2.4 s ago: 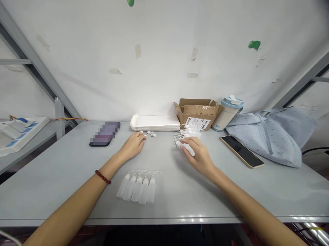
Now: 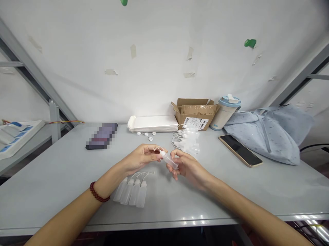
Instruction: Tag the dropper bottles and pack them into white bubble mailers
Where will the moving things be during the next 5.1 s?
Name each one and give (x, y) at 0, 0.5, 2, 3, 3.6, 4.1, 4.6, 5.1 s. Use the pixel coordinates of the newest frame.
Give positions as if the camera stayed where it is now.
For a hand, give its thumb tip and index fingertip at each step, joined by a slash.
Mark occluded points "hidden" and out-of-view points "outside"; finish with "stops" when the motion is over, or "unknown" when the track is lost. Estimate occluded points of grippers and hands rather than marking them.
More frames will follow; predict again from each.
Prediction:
translucent dropper bottle: (169, 161) (169, 162) (167, 158) (170, 155) (171, 159) (172, 155) (170, 159) (189, 133)
small white round tag: (161, 153) (162, 153) (160, 158) hidden (166, 159) hidden hidden hidden
left hand: (164, 156)/(166, 156) (162, 154)/(165, 147) (165, 153)/(160, 166) (167, 152)/(165, 167) (169, 162)/(162, 170) (167, 153)/(163, 169) (170, 160)/(159, 173) (150, 145)/(153, 136)
right hand: (172, 160)/(174, 161) (171, 160)/(173, 162) (171, 159)/(170, 156) (174, 156)/(172, 154) (174, 152)/(181, 163) (175, 156)/(171, 153) (175, 153)/(180, 163) (190, 135)/(190, 131)

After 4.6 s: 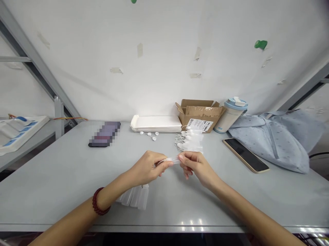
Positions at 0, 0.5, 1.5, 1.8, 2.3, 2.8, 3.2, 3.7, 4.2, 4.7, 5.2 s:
translucent dropper bottle: (173, 161) (192, 135) (190, 149) hidden hidden hidden hidden hidden hidden hidden hidden
translucent dropper bottle: (143, 197) (143, 197) (143, 197) (143, 197) (143, 196) (159, 177) (167, 161) stops
small white round tag: (154, 138) (154, 138) (157, 141) (156, 141) (155, 142) (154, 143) (163, 152) (165, 155) stops
left hand: (173, 162)/(162, 175) (152, 145)/(155, 136) (155, 146)/(161, 145) (155, 145)/(161, 142) (157, 146)/(160, 146) (159, 145)/(157, 144) (165, 150)/(164, 149) (167, 154)/(166, 153) stops
right hand: (178, 155)/(183, 166) (195, 137)/(193, 133) (186, 148)/(182, 143) (157, 201)/(149, 186) (149, 224)/(141, 202) (158, 194)/(157, 185) (166, 172)/(163, 167) (170, 169)/(164, 167) (169, 167)/(168, 166) (168, 168)/(169, 166) (171, 163)/(172, 161)

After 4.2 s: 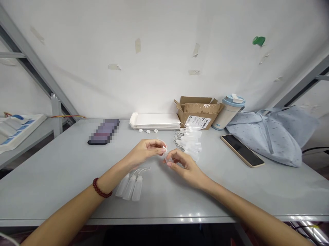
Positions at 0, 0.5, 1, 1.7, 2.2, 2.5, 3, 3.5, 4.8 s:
translucent dropper bottle: (168, 157) (168, 158) (168, 157) (171, 154) (171, 154) (173, 152) (171, 154) (171, 156) (173, 148)
left hand: (165, 149)/(166, 149) (166, 150)/(166, 149) (166, 151)/(167, 149) (169, 154)/(166, 166) (167, 157)/(167, 159) (170, 153)/(166, 164) (169, 157)/(161, 166) (170, 152)/(167, 167) (161, 147)/(155, 152)
right hand: (168, 162)/(168, 162) (167, 163)/(168, 161) (170, 158)/(171, 157) (175, 151)/(171, 153) (175, 148)/(175, 159) (177, 148)/(172, 152) (175, 150)/(173, 156) (174, 154)/(169, 154) (176, 148)/(174, 147)

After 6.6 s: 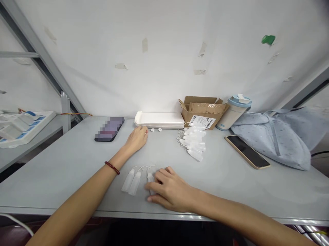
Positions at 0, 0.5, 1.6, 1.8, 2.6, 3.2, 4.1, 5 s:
translucent dropper bottle: (151, 181) (173, 153) (172, 155) (171, 155) (175, 156) (175, 154) (174, 156) (177, 154)
small white round tag: hidden (161, 139) (170, 146) (169, 148) (171, 151) (170, 154) (172, 157) hidden
left hand: (146, 134)/(148, 133) (162, 138)/(161, 139) (171, 147)/(169, 146) (172, 150)/(169, 149) (173, 150)/(172, 154) (174, 159)/(168, 164) (175, 160)/(166, 170) (177, 152)/(170, 166)
right hand: (148, 201)/(149, 190) (171, 161)/(168, 159) (172, 162)/(172, 164) (171, 164)/(172, 165) (176, 157)/(177, 157) (179, 147)/(178, 153) (177, 148)/(174, 154) (179, 150)/(174, 156)

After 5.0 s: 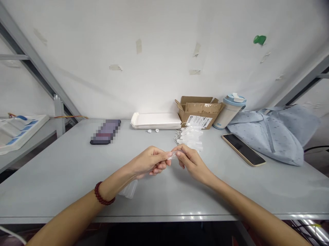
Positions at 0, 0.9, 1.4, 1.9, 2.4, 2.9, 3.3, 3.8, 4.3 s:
translucent dropper bottle: (174, 155) (182, 144) (193, 137) (191, 141) hidden hidden hidden hidden hidden
translucent dropper bottle: (131, 189) (131, 189) (131, 189) (131, 189) (131, 189) (132, 186) (144, 184) (167, 151) (167, 156)
small white round tag: (150, 131) (150, 131) (150, 132) (147, 137) (153, 141) (157, 142) (158, 142) (156, 143) (163, 150)
left hand: (174, 152)/(168, 167) (159, 144)/(158, 148) (148, 138)/(153, 134) (148, 138)/(151, 135) (156, 144)/(155, 141) (159, 145)/(159, 142) (160, 145)/(159, 143) (159, 142)/(160, 143) (164, 152)/(163, 154)
right hand: (176, 151)/(172, 157) (181, 144)/(178, 143) (191, 134)/(189, 130) (188, 139)/(187, 136) (149, 205)/(143, 182) (136, 216)/(129, 188) (138, 205)/(142, 192) (168, 156)/(164, 156) (169, 159)/(169, 158)

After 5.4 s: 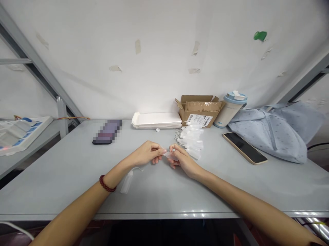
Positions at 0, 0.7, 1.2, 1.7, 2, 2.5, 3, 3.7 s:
translucent dropper bottle: (169, 154) (171, 154) (168, 149) (168, 148) (168, 148) (168, 150) (167, 151) (181, 146)
left hand: (168, 150)/(160, 160) (167, 147)/(162, 159) (166, 145)/(162, 153) (166, 144)/(164, 153) (166, 143)/(160, 156) (166, 146)/(162, 155) (164, 148)/(160, 155) (156, 133)/(160, 133)
right hand: (170, 153)/(172, 152) (170, 151)/(172, 151) (170, 147)/(174, 156) (170, 147)/(173, 155) (170, 148)/(167, 150) (170, 147)/(174, 158) (167, 148)/(176, 158) (180, 149)/(183, 149)

